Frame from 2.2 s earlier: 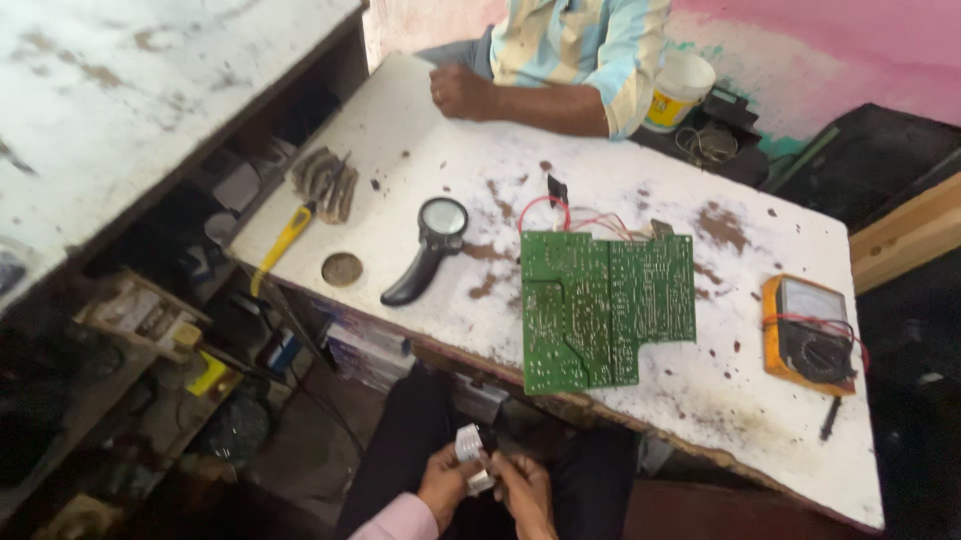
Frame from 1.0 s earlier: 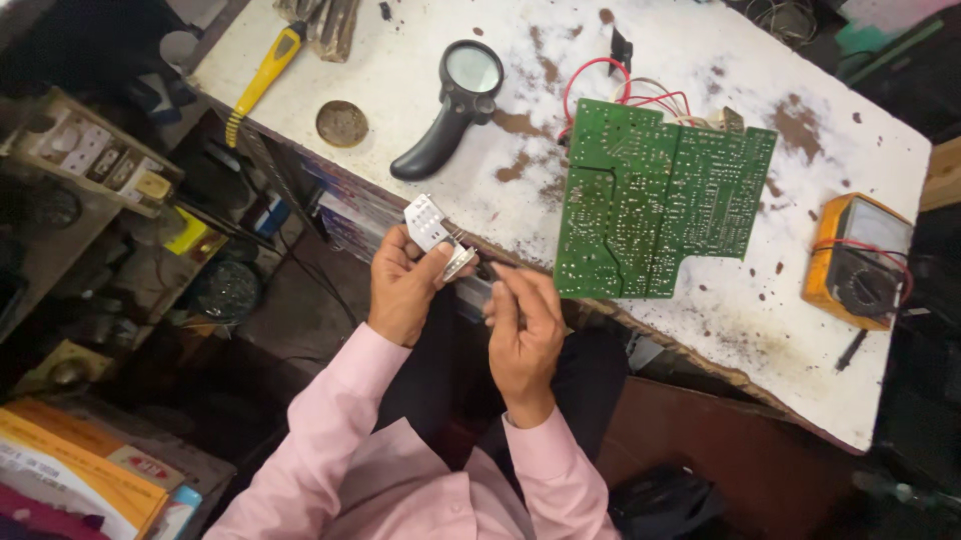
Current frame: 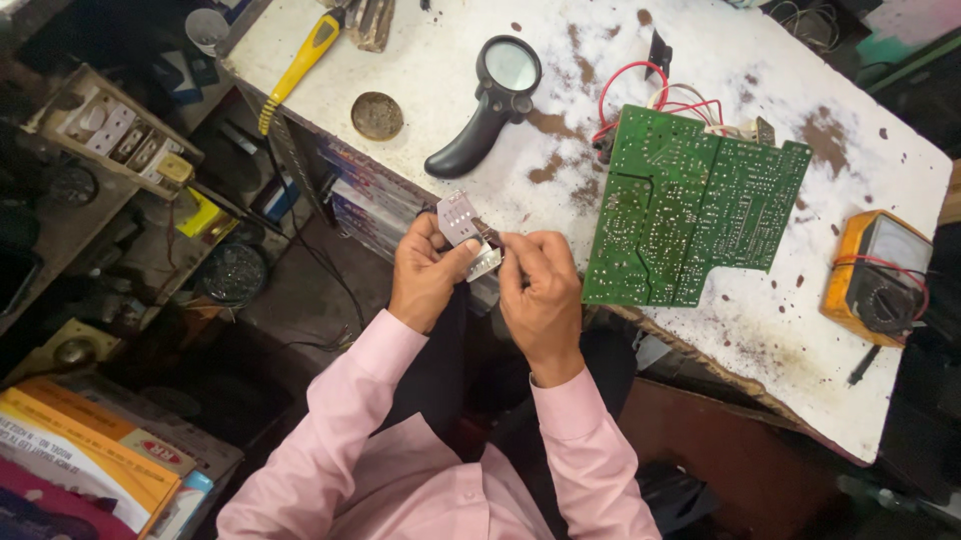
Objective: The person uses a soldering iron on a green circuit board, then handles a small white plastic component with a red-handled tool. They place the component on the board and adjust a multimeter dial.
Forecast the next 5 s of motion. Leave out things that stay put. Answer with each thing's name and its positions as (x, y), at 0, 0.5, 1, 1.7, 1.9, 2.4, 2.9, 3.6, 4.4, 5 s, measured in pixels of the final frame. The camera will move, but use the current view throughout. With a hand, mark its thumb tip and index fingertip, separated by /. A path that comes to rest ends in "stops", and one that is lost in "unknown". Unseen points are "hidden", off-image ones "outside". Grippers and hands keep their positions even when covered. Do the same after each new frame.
small white component with pins: (467, 234) (468, 232) (470, 232) (468, 233) (467, 232) (475, 349) (487, 339) stops
left hand: (473, 243)/(462, 228) (475, 241)/(464, 225) (476, 240)/(465, 224) (475, 237)/(463, 223) (477, 236)/(466, 216) (505, 340)/(500, 308) (533, 333)/(526, 314) (529, 332)/(524, 320) (521, 323)/(518, 319) (519, 323)/(512, 321)
right hand: (510, 247)/(509, 231) (513, 241)/(506, 222) (516, 241)/(510, 224) (516, 251)/(512, 233) (516, 254)/(512, 236) (511, 311)/(509, 311) (510, 305)/(503, 308) (514, 302)/(497, 306) (527, 309)/(497, 314) (501, 322)/(498, 316)

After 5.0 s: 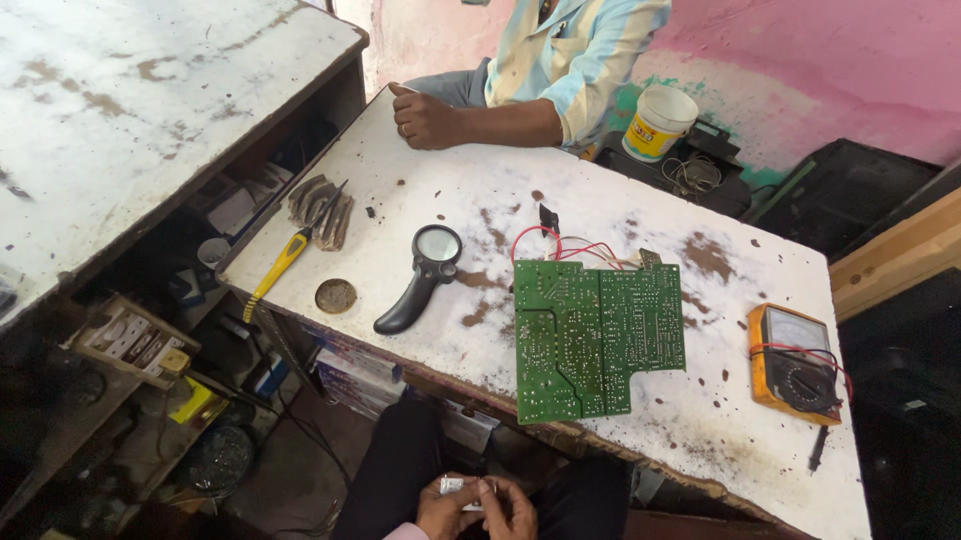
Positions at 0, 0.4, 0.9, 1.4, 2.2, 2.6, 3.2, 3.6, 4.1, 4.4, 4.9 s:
right hand: (474, 465)/(472, 459) (477, 465)/(477, 458) (481, 475)/(482, 455) (481, 478)/(482, 457) (476, 490)/(478, 468) (476, 491)/(477, 468) (476, 488)/(477, 467) (475, 483)/(477, 464) (482, 473)/(469, 460) (482, 472)/(474, 455) (473, 468)/(470, 452)

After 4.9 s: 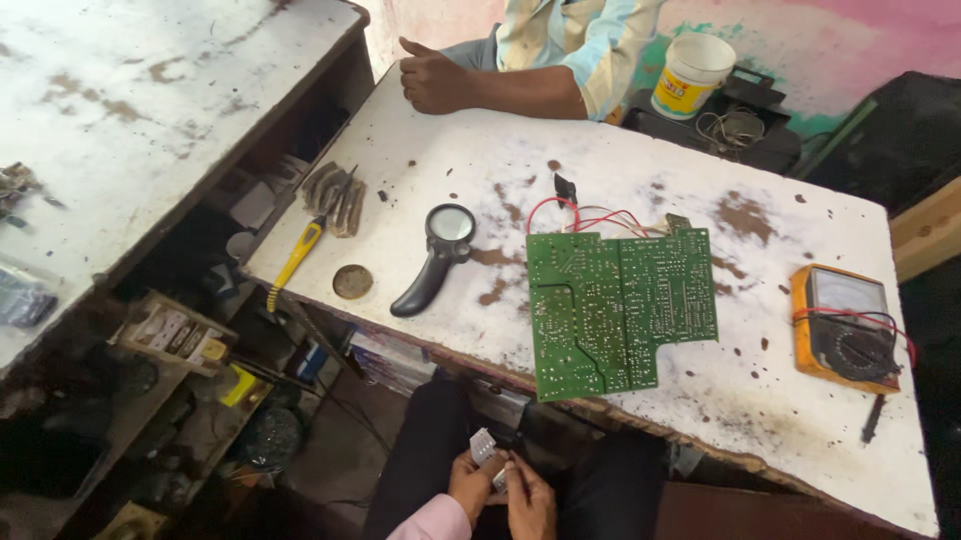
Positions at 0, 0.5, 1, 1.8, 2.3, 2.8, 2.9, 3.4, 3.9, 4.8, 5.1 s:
left hand: (512, 438)/(515, 442) (515, 440)/(519, 445) (520, 442)/(518, 440) (509, 438)/(509, 441) (512, 442)/(510, 449) (514, 444)/(511, 446) (514, 444)/(512, 445) (513, 441)/(515, 436) (514, 445)/(516, 438) (513, 480)/(503, 429) outside
right hand: (504, 444)/(501, 428) (507, 446)/(494, 434) (506, 447)/(494, 427) (513, 442)/(493, 436) (505, 447)/(492, 446) (505, 450)/(495, 459) (506, 450)/(497, 458) (501, 449)/(497, 445) (501, 449)/(500, 447) (508, 443)/(502, 445) (506, 449)/(502, 454)

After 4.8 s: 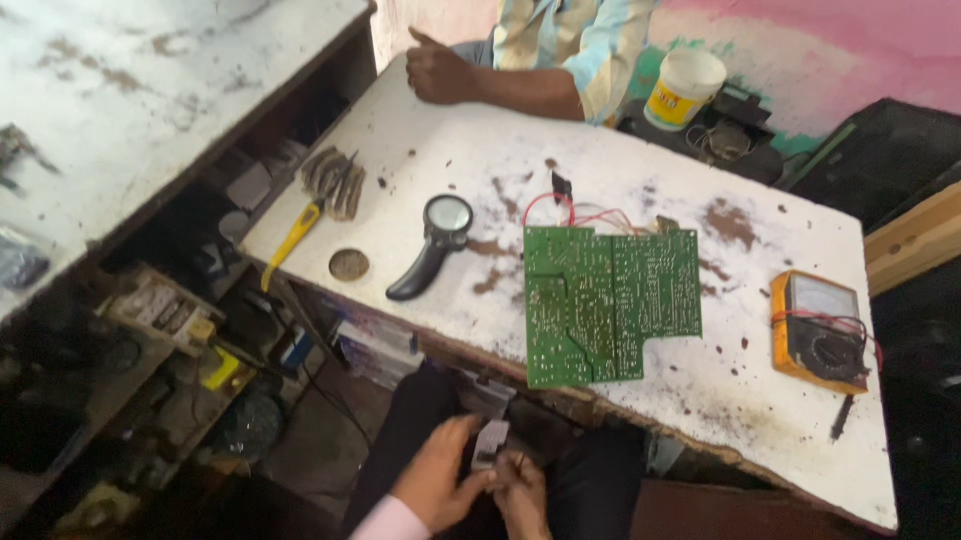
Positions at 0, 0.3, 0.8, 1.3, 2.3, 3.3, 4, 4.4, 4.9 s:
small white component with pins: (490, 445) (486, 455) (488, 459) (483, 454) (473, 444) (471, 441) (458, 410) (444, 380) (454, 376)
red-handled blade tool: hidden hidden hidden hidden hidden hidden hidden (504, 461) (504, 421)
left hand: (498, 468)/(490, 419) outside (504, 450)/(496, 429) (502, 437)/(501, 433) (491, 432)/(493, 426) (495, 430)/(493, 415) (454, 413)/(472, 390) (443, 373)/(433, 358) (452, 369)/(442, 364)
right hand: (493, 433)/(488, 436) (491, 439)/(487, 444) (493, 444)/(487, 450) (486, 444)/(481, 449) (497, 441)/(489, 445) (501, 444)/(492, 438) (499, 444)/(488, 442) (499, 455)/(488, 454) (502, 441)/(497, 423)

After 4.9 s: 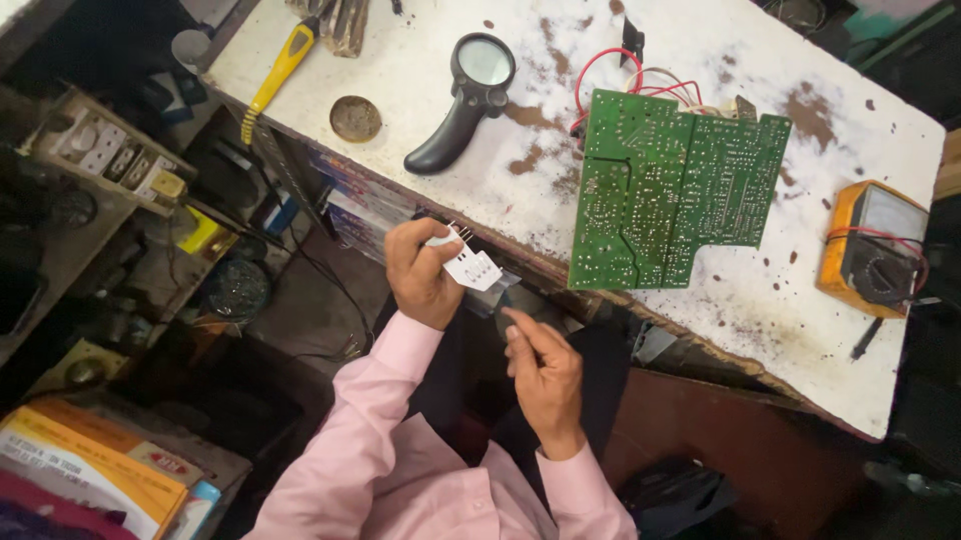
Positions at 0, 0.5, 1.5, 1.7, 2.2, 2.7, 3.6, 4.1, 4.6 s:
small white component with pins: (467, 261) (483, 261) (486, 254) (488, 255) (487, 255) (490, 254) (433, 353) (426, 345) (421, 316)
red-handled blade tool: (506, 309) (538, 280) (513, 241) (514, 234) (511, 235) (504, 225) (507, 170) stops
left hand: (465, 253)/(456, 247) (467, 259)/(467, 252) (483, 249)/(478, 249) (484, 249)/(477, 249) (483, 250)/(477, 251) (477, 256)/(477, 249) (454, 338)/(455, 337) (443, 332)/(446, 324) (435, 313)/(438, 298)
right hand: (512, 332)/(507, 313) (517, 264)/(520, 254) (497, 230)/(497, 225) (497, 223)/(499, 220) (496, 222)/(498, 222) (511, 230)/(513, 223) (516, 293)/(525, 270) (482, 205)/(489, 173) (499, 228)/(493, 199)

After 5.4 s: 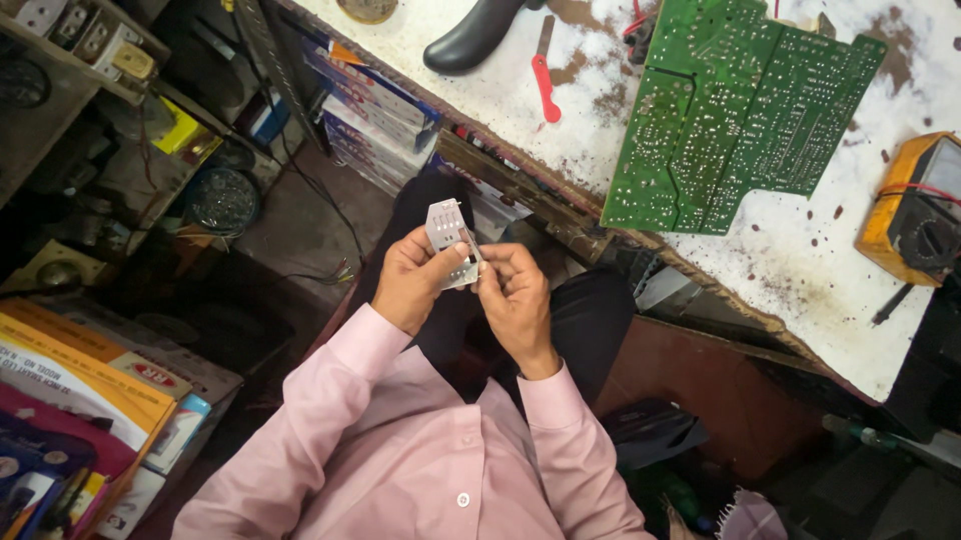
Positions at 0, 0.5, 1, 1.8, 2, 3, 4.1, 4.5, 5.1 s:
small white component with pins: (452, 241) (457, 249) (460, 248) (471, 250) (473, 244) (477, 225) (475, 236) (477, 241) (464, 233)
thin metal tweezers: (473, 247) (479, 255) (483, 256) (491, 260) (493, 255) (495, 232) (499, 241) (498, 247) (528, 204)
left hand: (461, 249)/(465, 238) (465, 253)/(475, 246) (467, 250)/(478, 238) (480, 256)/(489, 244) (484, 257)/(491, 237) (493, 230)/(499, 215) (486, 246)/(509, 233) (487, 251)/(507, 240) (475, 246)/(488, 232)
right hand: (481, 265)/(480, 252) (485, 272)/(476, 267) (491, 272)/(482, 264) (498, 279)/(495, 272) (502, 274)/(494, 269) (498, 248)/(494, 236) (510, 261)/(497, 259) (511, 267)/(500, 260) (536, 223)/(538, 208)

